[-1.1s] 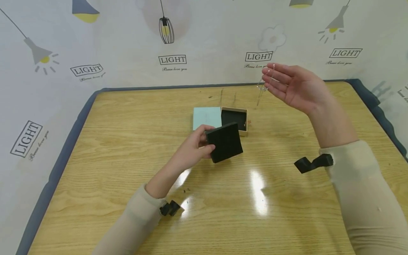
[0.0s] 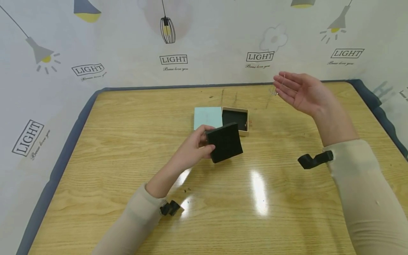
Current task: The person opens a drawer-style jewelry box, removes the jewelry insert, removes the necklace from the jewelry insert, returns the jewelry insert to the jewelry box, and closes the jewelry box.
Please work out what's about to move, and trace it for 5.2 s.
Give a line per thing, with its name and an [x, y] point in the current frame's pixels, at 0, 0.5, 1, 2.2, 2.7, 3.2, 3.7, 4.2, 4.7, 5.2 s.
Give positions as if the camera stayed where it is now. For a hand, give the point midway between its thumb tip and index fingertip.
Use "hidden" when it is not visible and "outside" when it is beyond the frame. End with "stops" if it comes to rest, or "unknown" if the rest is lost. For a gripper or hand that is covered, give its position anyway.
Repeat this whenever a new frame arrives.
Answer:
thin silver necklace: [273, 92] [274, 96] [276, 99] [281, 108] [284, 111] [286, 113] [285, 113] [285, 113] [280, 114] [280, 114]
right hand: [280, 76] [282, 80] [283, 84] [288, 93] [292, 99] [295, 105] [296, 106] [296, 106] [292, 105] [296, 108]

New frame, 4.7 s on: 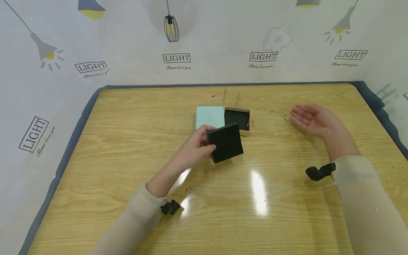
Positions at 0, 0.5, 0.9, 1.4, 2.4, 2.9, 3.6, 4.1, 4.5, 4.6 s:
thin silver necklace: [284, 114] [284, 114] [282, 115] [283, 115] [284, 116] [296, 115] stops
black foam jewelry insert: [226, 142] [225, 143] [225, 143] [225, 143] [225, 143] [225, 142] [225, 141] [225, 138] [224, 135] [223, 133]
left hand: [217, 137] [217, 137] [216, 137] [216, 137] [217, 137] [217, 137] [216, 135] [215, 130] [213, 126] [213, 124]
right hand: [294, 105] [298, 108] [300, 109] [303, 109] [304, 108] [298, 107] [287, 105] [281, 104] [276, 105] [274, 105]

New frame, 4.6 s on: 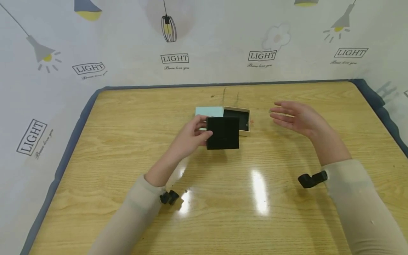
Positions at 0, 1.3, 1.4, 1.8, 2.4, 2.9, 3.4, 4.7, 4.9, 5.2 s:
black foam jewelry insert: [222, 133] [229, 128] [230, 128] [231, 129] [231, 134] [237, 127] [241, 119] [240, 118] [238, 120] [238, 122]
tan cardboard jewelry box drawer: [241, 119] [241, 119] [241, 119] [241, 119] [241, 119] [241, 119] [241, 119] [241, 119] [235, 129] [237, 126]
left hand: [212, 125] [220, 116] [220, 116] [222, 116] [223, 121] [217, 119] [211, 119] [209, 123] stops
right hand: [274, 104] [250, 108] [248, 109] [240, 114] [235, 121] [241, 116] [247, 112] [248, 109] [246, 112] [246, 114]

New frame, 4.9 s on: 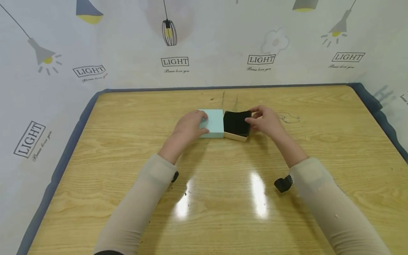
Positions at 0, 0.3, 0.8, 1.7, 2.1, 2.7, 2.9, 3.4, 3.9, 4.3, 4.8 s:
black foam jewelry insert: [238, 123] [237, 124] [237, 124] [236, 124] [236, 124] [235, 124] [235, 125] [231, 124] [228, 123] [228, 123] hidden
tan cardboard jewelry box drawer: [237, 130] [238, 128] [235, 126] [231, 126] [231, 126] [231, 126] [232, 126] [227, 125] [223, 124] [223, 124] hidden
right hand: [246, 115] [245, 117] [244, 119] [242, 119] [242, 120] [242, 119] [240, 117] [234, 116] [229, 116] [228, 114] unknown

